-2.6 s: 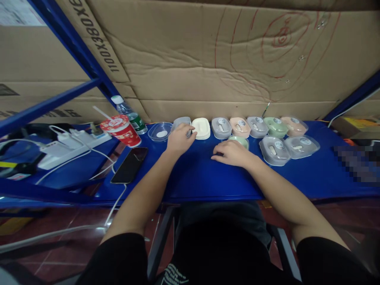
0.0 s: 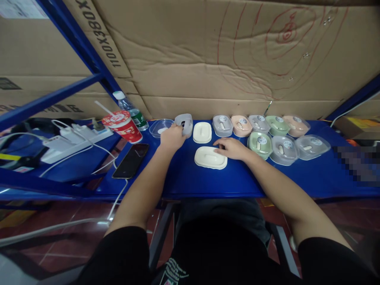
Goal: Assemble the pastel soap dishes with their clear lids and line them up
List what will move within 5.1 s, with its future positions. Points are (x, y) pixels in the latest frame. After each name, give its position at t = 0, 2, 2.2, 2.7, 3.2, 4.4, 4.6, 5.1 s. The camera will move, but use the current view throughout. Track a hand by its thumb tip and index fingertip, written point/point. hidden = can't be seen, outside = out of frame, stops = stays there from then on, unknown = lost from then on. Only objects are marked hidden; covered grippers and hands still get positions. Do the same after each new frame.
cream soap dish base: (202, 132) (202, 132) (202, 132) (202, 132) (202, 132) (205, 130) (204, 131) (200, 150)
gray slotted soap tray: (184, 124) (211, 154) (211, 155) (243, 143) stops
clear lid with sticker: (160, 128) (163, 127) (166, 125) (211, 130) (210, 145) (237, 142) (243, 141) (243, 141)
left hand: (187, 135)/(184, 130) (166, 136)/(164, 134) (165, 129)/(161, 126) (198, 125)/(198, 122) (203, 136)/(202, 144) (206, 142)/(205, 139) (206, 146)/(206, 141) (199, 135)/(198, 133)
right hand: (216, 150)/(213, 147) (217, 149)/(226, 153) (217, 149)/(225, 153) (223, 129)/(223, 131) (216, 141)/(230, 150) (212, 152)/(222, 154) (205, 157)/(215, 159) (206, 168)/(202, 158)

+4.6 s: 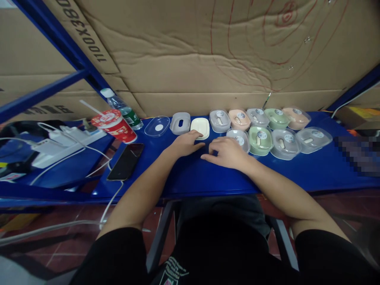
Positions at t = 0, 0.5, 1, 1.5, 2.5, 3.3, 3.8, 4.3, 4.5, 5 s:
cream soap dish base: (200, 128) (197, 148) (197, 147) (199, 144) stops
gray slotted soap tray: (239, 141) (239, 141) (239, 141) (239, 141) (239, 141) (239, 141) (239, 141) (234, 149) (233, 149) (230, 150)
gray slotted soap tray: (180, 123) (181, 121) (190, 124) (190, 123) (201, 139) (199, 142) stops
clear lid with sticker: (239, 139) (239, 139) (239, 139) (239, 139) (239, 139) (239, 139) (239, 139) (234, 144) (234, 145) hidden
left hand: (204, 143)/(203, 138) (196, 132)/(195, 130) (185, 132)/(181, 130) (187, 133)/(184, 130) (194, 130)/(194, 133) (193, 132)/(192, 133) (192, 132)/(189, 131) (194, 134)/(191, 133) stops
right hand: (202, 155)/(212, 157) (204, 166)/(199, 156) (211, 149)/(208, 148) (209, 154)/(210, 150) (211, 146)/(211, 137) (210, 152)/(212, 144) (211, 145)/(210, 130) (220, 134)/(220, 130) (221, 131)/(220, 130) (221, 146)/(217, 133)

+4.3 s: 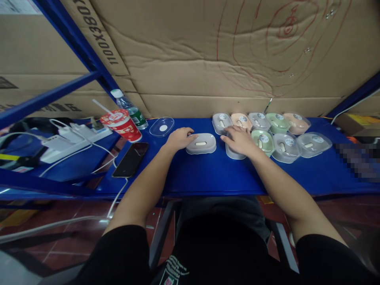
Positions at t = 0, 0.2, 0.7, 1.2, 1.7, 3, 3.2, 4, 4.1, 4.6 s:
gray slotted soap tray: (236, 150) (235, 150) (232, 151) hidden hidden (246, 142) stops
gray slotted soap tray: (201, 143) (201, 143) (202, 144) (201, 144) (201, 144) (201, 144) (201, 144) (201, 143) (202, 144) (199, 128)
clear lid with sticker: (236, 146) (236, 146) hidden hidden hidden (246, 139) stops
clear lid with sticker: (162, 127) (162, 127) (162, 127) (157, 127) (176, 120) (201, 136) (201, 137) (201, 140) (202, 140) (199, 125)
left hand: (197, 135)/(194, 134) (197, 135)/(194, 134) (198, 136)/(195, 134) (180, 125)/(176, 123) (173, 122)/(174, 120) (197, 128)/(200, 129) (197, 128)/(197, 129) (196, 132)/(194, 136) (195, 131)/(195, 135) (193, 128)/(191, 124)
right hand: (222, 136)/(223, 132) (223, 133)/(222, 132) (223, 147)/(219, 135) (226, 145)/(218, 133) (216, 142)/(214, 130) (216, 144)/(213, 126) (217, 143)/(213, 129) (213, 149)/(213, 136) stops

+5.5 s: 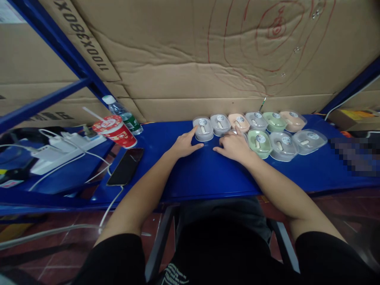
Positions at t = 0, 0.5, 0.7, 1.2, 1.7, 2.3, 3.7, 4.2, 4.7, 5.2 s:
cream soap dish base: hidden hidden hidden hidden hidden hidden (207, 136) (206, 132) (204, 128) (205, 128)
gray slotted soap tray: (203, 131) (207, 128) (212, 127) (220, 125) (221, 126) (218, 125) (206, 136) (206, 135) (199, 132) (200, 131)
clear lid with sticker: (203, 127) (207, 125) (212, 123) (220, 122) (217, 120) (160, 128) stops
gray soap dish with lid: (221, 124) (225, 124) (229, 123) (237, 123) stops
left hand: (203, 145)/(197, 127) (204, 136)/(203, 123) (208, 134)/(206, 122) (220, 132)/(215, 121) (215, 125)/(211, 114) (169, 134)/(168, 117) (208, 151)/(203, 126) (205, 144)/(202, 139) (205, 140)/(201, 133) (206, 142)/(203, 134)
right hand: (214, 148)/(221, 147) (218, 147)/(225, 146) (221, 145)/(227, 143) (217, 146)/(223, 143) (214, 149)/(217, 142) (203, 150)/(208, 129) (206, 144)/(204, 144) (206, 144)/(204, 129) (207, 143)/(201, 134) (211, 142)/(207, 138)

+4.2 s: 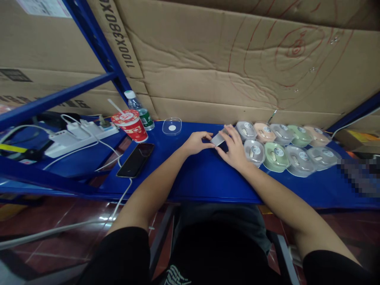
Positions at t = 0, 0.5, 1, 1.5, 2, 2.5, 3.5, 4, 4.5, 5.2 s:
gray slotted soap tray: (254, 154) (254, 154) (254, 154) (254, 154) (254, 154) (254, 154) (260, 151) (216, 153) stops
gray slotted soap tray: (218, 139) (212, 135) (213, 135) (216, 137) (199, 129) (198, 130) (195, 126) stops
clear lid with sticker: (255, 151) (255, 151) (255, 151) (255, 151) (255, 151) (255, 151) (260, 148) (216, 151) (217, 143) (171, 123)
left hand: (214, 148)/(212, 142) (215, 143)/(212, 137) (216, 146)/(213, 137) (218, 150)/(212, 146) (205, 135)/(191, 126) (199, 134)/(195, 127) (201, 135)/(198, 130) (208, 138)/(209, 135) (213, 141)/(214, 136) (154, 121)/(152, 118)
right hand: (216, 147)/(216, 133) (217, 147)/(212, 137) (220, 146)/(216, 142) (219, 151)/(219, 151) (221, 148)/(218, 147) (218, 148)/(216, 148) (224, 148)/(228, 133) (216, 167)/(210, 147) (218, 148)/(220, 136) (225, 143)/(223, 135)

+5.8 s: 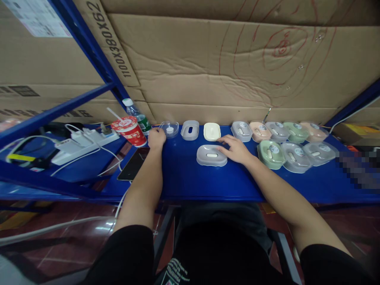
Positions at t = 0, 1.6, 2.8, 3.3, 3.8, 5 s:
cream soap dish base: (212, 156) (212, 156) (209, 153) (212, 133) stops
gray slotted soap tray: (212, 155) (218, 139) (191, 127) stops
left hand: (160, 129)/(162, 130) (207, 143)/(206, 136) (192, 134)/(187, 131) (188, 137)/(185, 132) (190, 137)/(186, 130) (210, 146)/(204, 134)
right hand: (217, 148)/(215, 142) (232, 130)/(226, 134) (222, 160)/(217, 158) (220, 145)/(218, 143) (218, 141)/(217, 134) (230, 138)/(233, 127)

